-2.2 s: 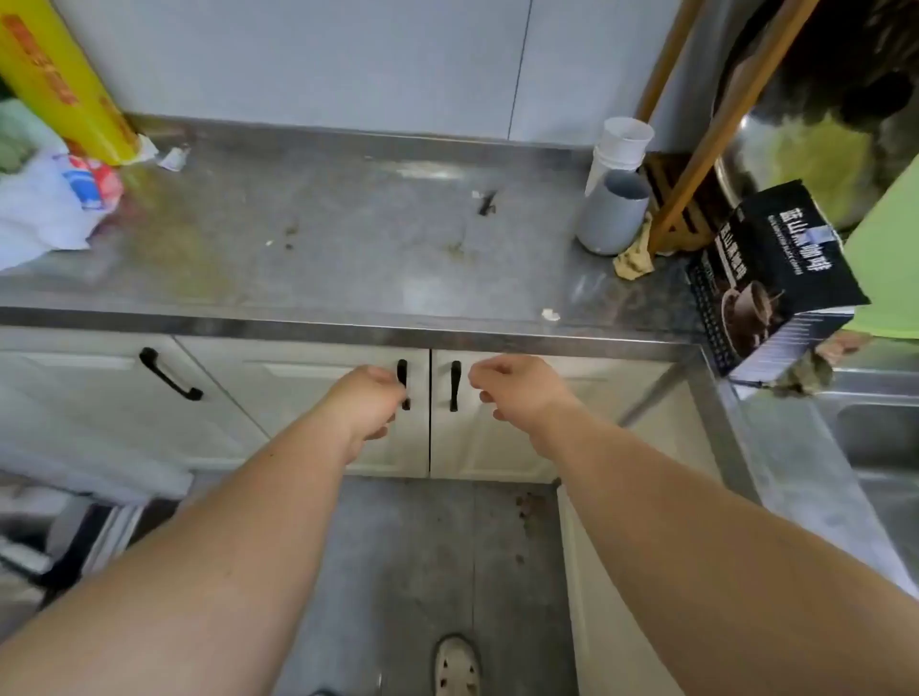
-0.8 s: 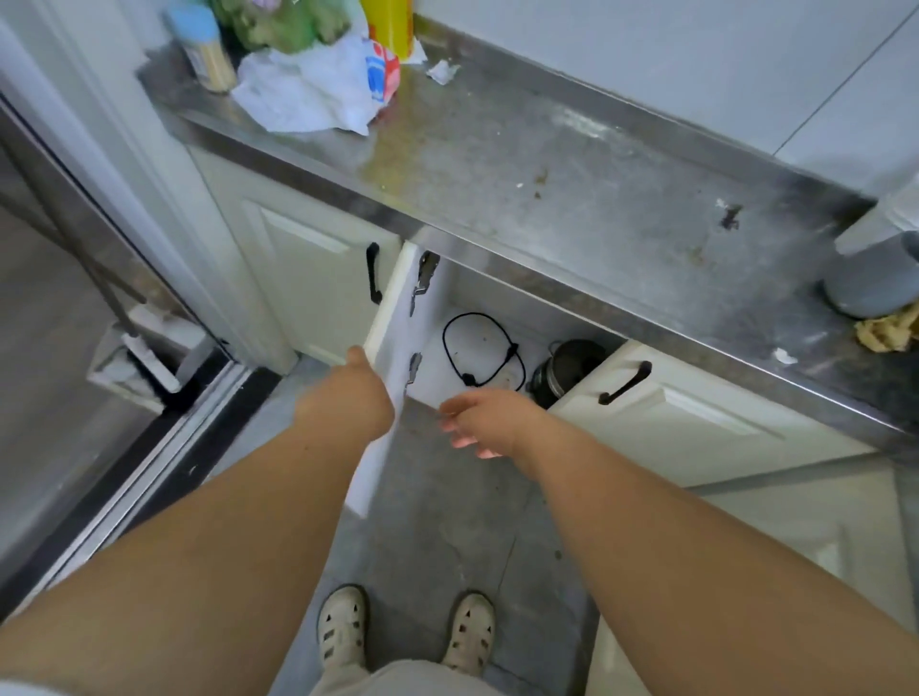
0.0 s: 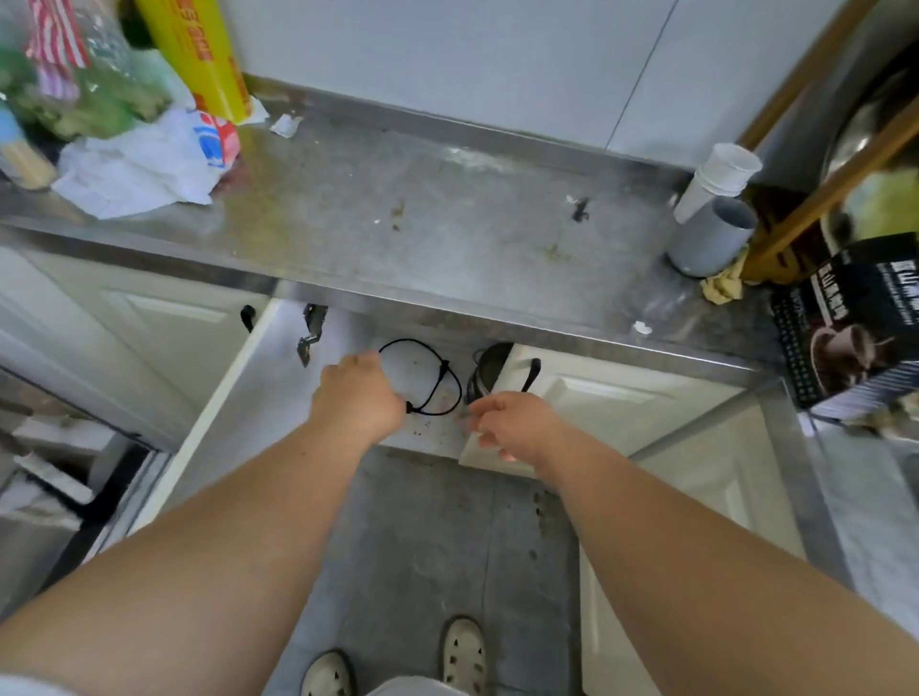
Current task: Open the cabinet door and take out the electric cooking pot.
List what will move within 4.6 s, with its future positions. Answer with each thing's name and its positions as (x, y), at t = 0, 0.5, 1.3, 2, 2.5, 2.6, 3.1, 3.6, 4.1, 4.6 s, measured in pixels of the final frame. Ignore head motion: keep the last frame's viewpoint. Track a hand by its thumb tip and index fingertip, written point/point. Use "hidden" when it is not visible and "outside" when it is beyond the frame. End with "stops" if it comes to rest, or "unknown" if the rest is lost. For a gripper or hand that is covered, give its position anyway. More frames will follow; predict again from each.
white cabinet door with black handle: (596, 409) (599, 411) (622, 478) (674, 526) (693, 535) (690, 532) (689, 507) stops
left hand: (386, 396)/(368, 355) (534, 382)/(512, 340) (544, 544)/(586, 522) (637, 649)/(668, 601) (618, 630)/(633, 565) (614, 622)/(627, 559) (556, 542)/(561, 497) (440, 412)/(451, 397) (450, 420)/(460, 420) (445, 425)/(444, 413)
right hand: (482, 422)/(466, 408) (589, 406)/(582, 394) (593, 506)/(627, 486) (722, 642)/(702, 608) (762, 668)/(758, 612) (763, 668)/(752, 609) (707, 598)/(701, 552) (558, 468)/(565, 451) (523, 444)/(537, 430) (506, 421)/(525, 416)

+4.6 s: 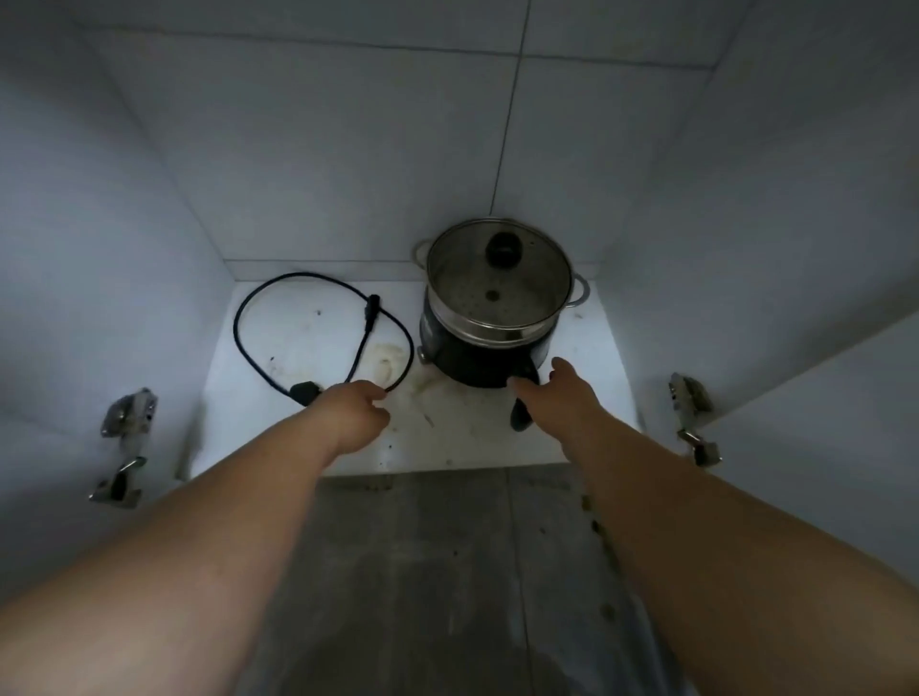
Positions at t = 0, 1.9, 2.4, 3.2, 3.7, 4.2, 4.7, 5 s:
dark green electric cooking pot with glass lid: (492, 301) (618, 386) hidden hidden hidden hidden hidden hidden
black power cord: (324, 337) (311, 504) hidden hidden hidden hidden hidden hidden
left hand: (380, 411)/(378, 387) (303, 464)/(323, 457) unknown
right hand: (509, 372)/(544, 357) (716, 609)/(710, 578) unknown

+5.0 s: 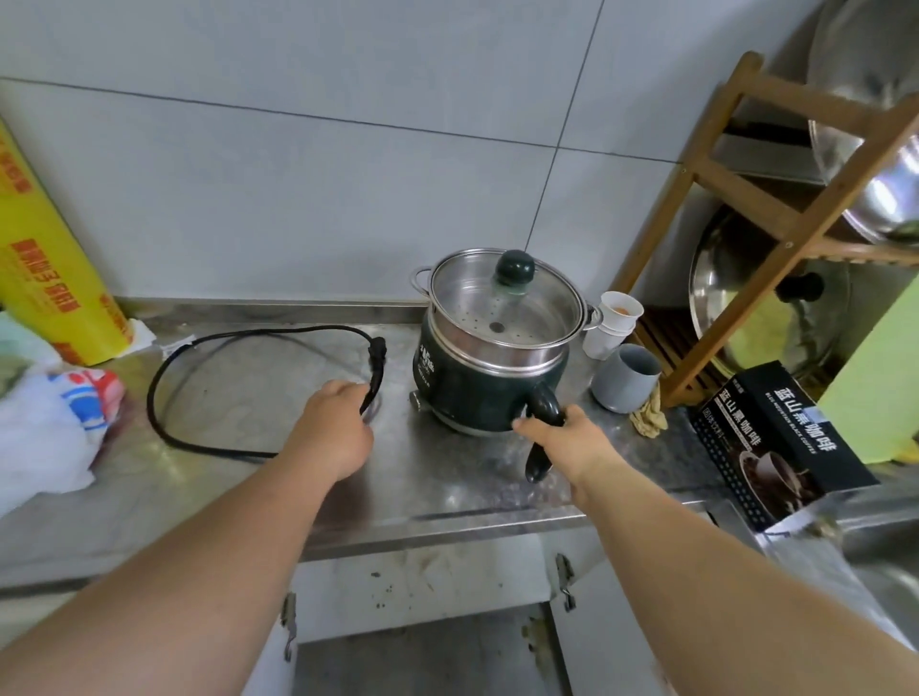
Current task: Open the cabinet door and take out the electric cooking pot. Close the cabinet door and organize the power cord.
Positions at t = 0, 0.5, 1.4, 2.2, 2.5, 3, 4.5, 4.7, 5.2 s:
white cabinet door with black handle: (276, 663) outside (329, 629) (342, 612) (345, 604) stops
white cabinet door with black handle: (617, 631) (617, 631) (617, 631) (712, 679) (698, 687) (603, 612) (501, 591) (501, 591) hidden
left hand: (352, 422)/(366, 398) outside/(139, 688) (433, 624)/(441, 621) (505, 593)/(496, 578) (517, 642)/(509, 619) (449, 617)/(454, 609) (273, 452)/(288, 453) (307, 448)/(296, 424) (328, 444)/(319, 436)
right hand: (518, 420)/(538, 413) (493, 595)/(493, 605) (464, 663)/(457, 662) outside/(763, 661) outside/(758, 650) (560, 619)/(552, 605) (396, 425)/(382, 426) (373, 409)/(365, 398) (357, 388)/(383, 373)

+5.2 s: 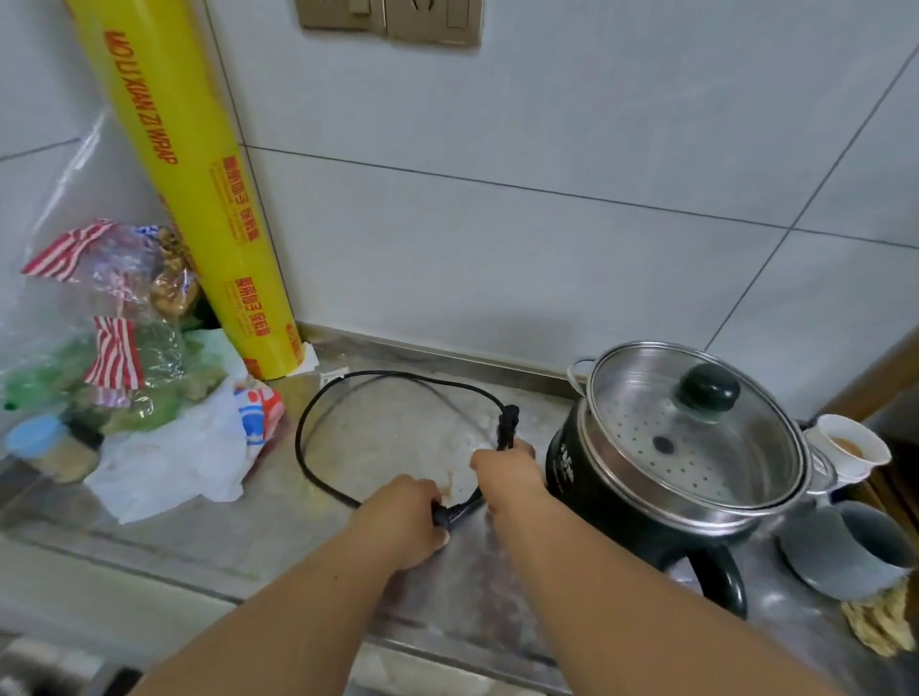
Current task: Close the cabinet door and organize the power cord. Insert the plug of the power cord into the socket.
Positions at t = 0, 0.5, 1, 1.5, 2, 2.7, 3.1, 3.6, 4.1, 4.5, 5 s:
black power cord: (408, 442) (440, 361) (406, 399) (423, 428) (410, 394) (434, 305) (383, 253) (429, 304) (539, 374) (438, 337) (446, 354)
left hand: (442, 522)/(435, 505) (405, 391)/(411, 370) (386, 328)/(392, 317) (370, 324)/(376, 323) (359, 266)/(322, 256) outside outside outside outside (409, 8)/outside (386, 4)/(395, 30)
right hand: (483, 464)/(512, 448) (474, 352)/(468, 343) (459, 323)/(446, 328) (479, 461)/(509, 438) (496, 391)/(480, 396) (493, 109)/(500, 84) (519, 106)/(523, 126) (512, 126)/(508, 125) (509, 113)/(507, 117) (528, 129)/(527, 138) (540, 138)/(529, 146)

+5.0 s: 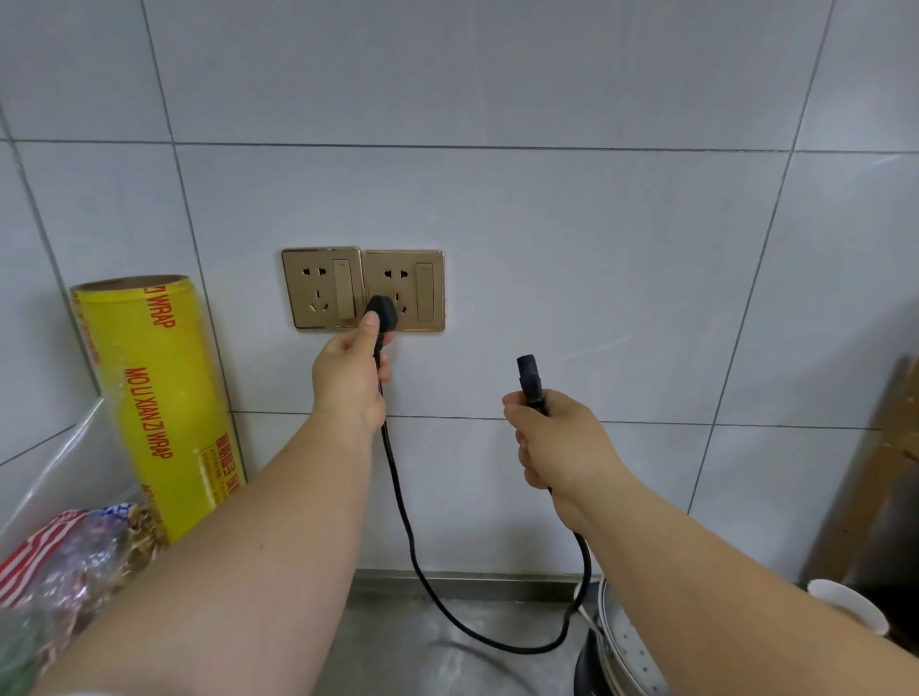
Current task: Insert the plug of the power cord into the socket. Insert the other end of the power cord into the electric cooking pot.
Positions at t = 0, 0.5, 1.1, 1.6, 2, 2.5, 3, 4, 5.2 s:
black power cord: (452, 610) (452, 588) (448, 538) (440, 529) (425, 548) (429, 530) (390, 614) outside outside
left hand: (369, 316)/(377, 330) (377, 313)/(383, 324) (392, 317)/(397, 325) (388, 308)/(382, 343) (390, 302)/(375, 333) (395, 306)/(384, 336) (385, 382)/(408, 399) outside outside
right hand: (511, 409)/(502, 412) (484, 363)/(494, 383) (427, 371)/(402, 352) (425, 370)/(397, 350) (427, 369)/(407, 357) (448, 375)/(448, 389) (422, 436)/(408, 423) outside outside

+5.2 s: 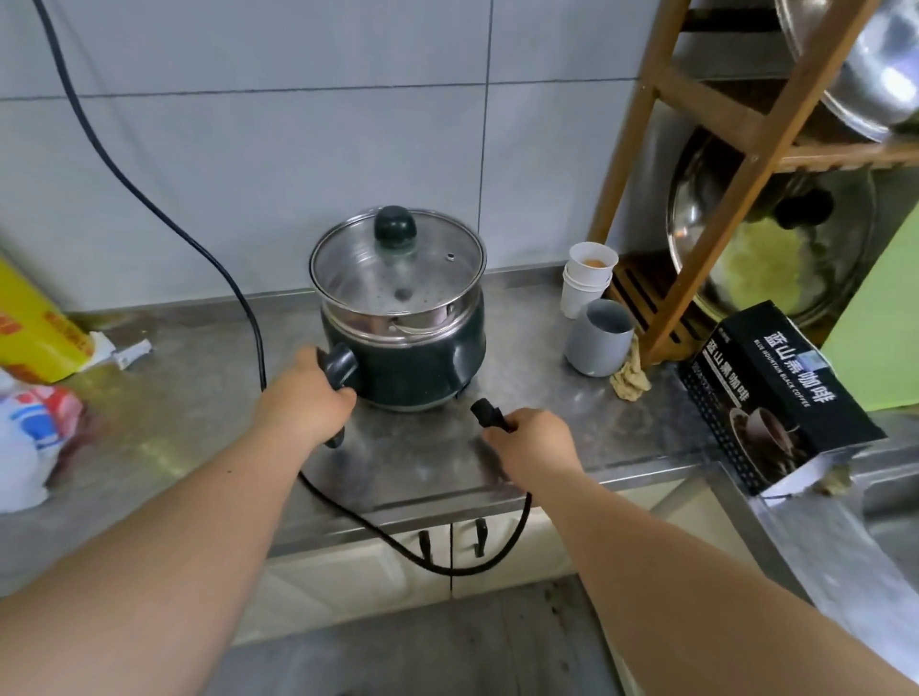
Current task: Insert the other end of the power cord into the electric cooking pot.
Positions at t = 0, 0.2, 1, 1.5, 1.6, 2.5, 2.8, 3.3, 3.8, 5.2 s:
dark green electric cooking pot with glass lid: (404, 313) (401, 311) (401, 312) (400, 310) (399, 311) (378, 313) (369, 320) (358, 313) (329, 276) (222, 340)
black power cord: (266, 395) (254, 387) (259, 355) (254, 354) (256, 352) (255, 336) (255, 336) (280, 356) (250, 295) (143, 231)
left hand: (342, 390)/(326, 363) (343, 387)/(326, 327) (340, 395)/(328, 323) (330, 398)/(334, 337) (329, 399)/(335, 339) (379, 397)/(351, 344) (330, 420)/(339, 379) (323, 363)/(329, 379) (311, 321)/(323, 335) (330, 375)/(318, 399)
right hand: (493, 429)/(498, 445) (483, 409)/(489, 423) (462, 398)/(473, 400) (459, 397)/(470, 402) (457, 396)/(468, 402) (342, 384)/(351, 418) (336, 407)/(351, 403) (422, 436)/(411, 397) (447, 403)/(430, 376) (295, 441)/(296, 410)

